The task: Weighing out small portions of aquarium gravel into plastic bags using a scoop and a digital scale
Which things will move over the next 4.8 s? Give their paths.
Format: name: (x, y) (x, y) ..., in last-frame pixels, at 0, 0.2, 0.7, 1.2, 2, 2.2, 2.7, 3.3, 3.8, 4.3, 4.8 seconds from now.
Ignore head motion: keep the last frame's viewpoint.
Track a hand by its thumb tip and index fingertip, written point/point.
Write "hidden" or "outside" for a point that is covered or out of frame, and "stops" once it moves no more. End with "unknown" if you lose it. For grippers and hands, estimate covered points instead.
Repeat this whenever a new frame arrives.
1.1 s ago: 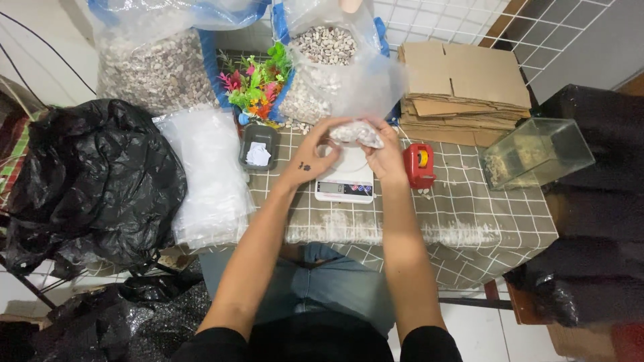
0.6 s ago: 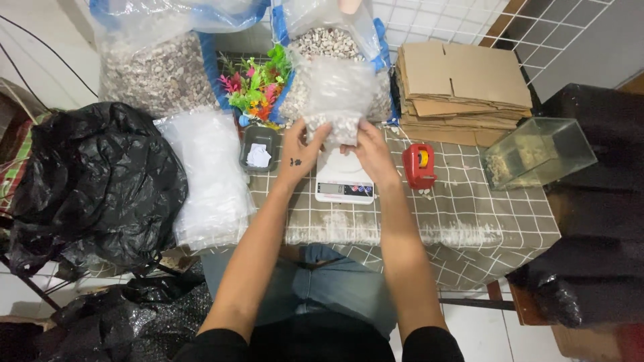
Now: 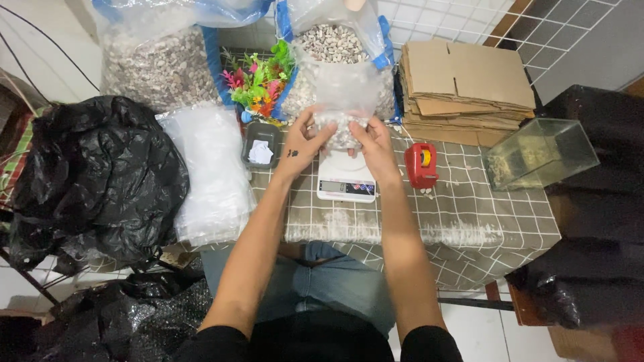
small clear plastic bag of white gravel: (340, 130) (339, 136) (351, 130) (345, 127) (345, 139) (347, 142) stops
left hand: (337, 125)/(327, 106) (337, 126)/(332, 111) (339, 146)/(342, 109) (331, 126)/(327, 129) (330, 125)/(335, 118) (335, 130)/(336, 128) (315, 120)/(303, 89) (313, 125)/(305, 93) (302, 121)/(313, 111) (112, 180)/(107, 167) (78, 177)/(80, 168)
right hand: (352, 124)/(351, 118) (352, 123)/(352, 116) (370, 117)/(370, 114) (364, 111)/(354, 116) (361, 116)/(362, 119) (358, 119)/(362, 130) (420, 98)/(416, 90) (418, 96)/(420, 96) (299, 135)/(299, 135) (154, 184)/(141, 173) (138, 175)/(136, 151)

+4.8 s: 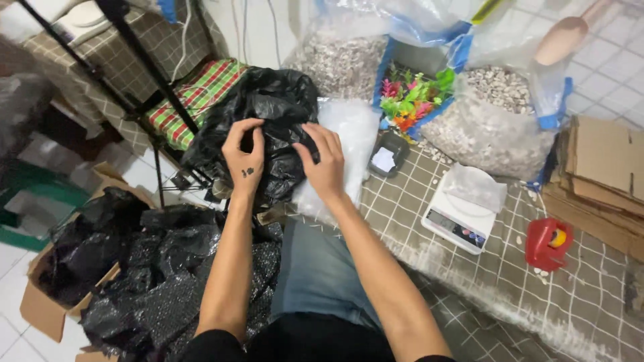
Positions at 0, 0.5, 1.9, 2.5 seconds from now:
small black plastic bag: (282, 136) (364, 127) (443, 216) (466, 204)
left hand: (257, 128)/(263, 122) (347, 135)/(353, 122) (427, 214)/(431, 210) (414, 191)/(420, 188)
right hand: (293, 143)/(302, 125) (403, 131)/(406, 126) (474, 216)/(477, 207) (452, 231)/(482, 214)

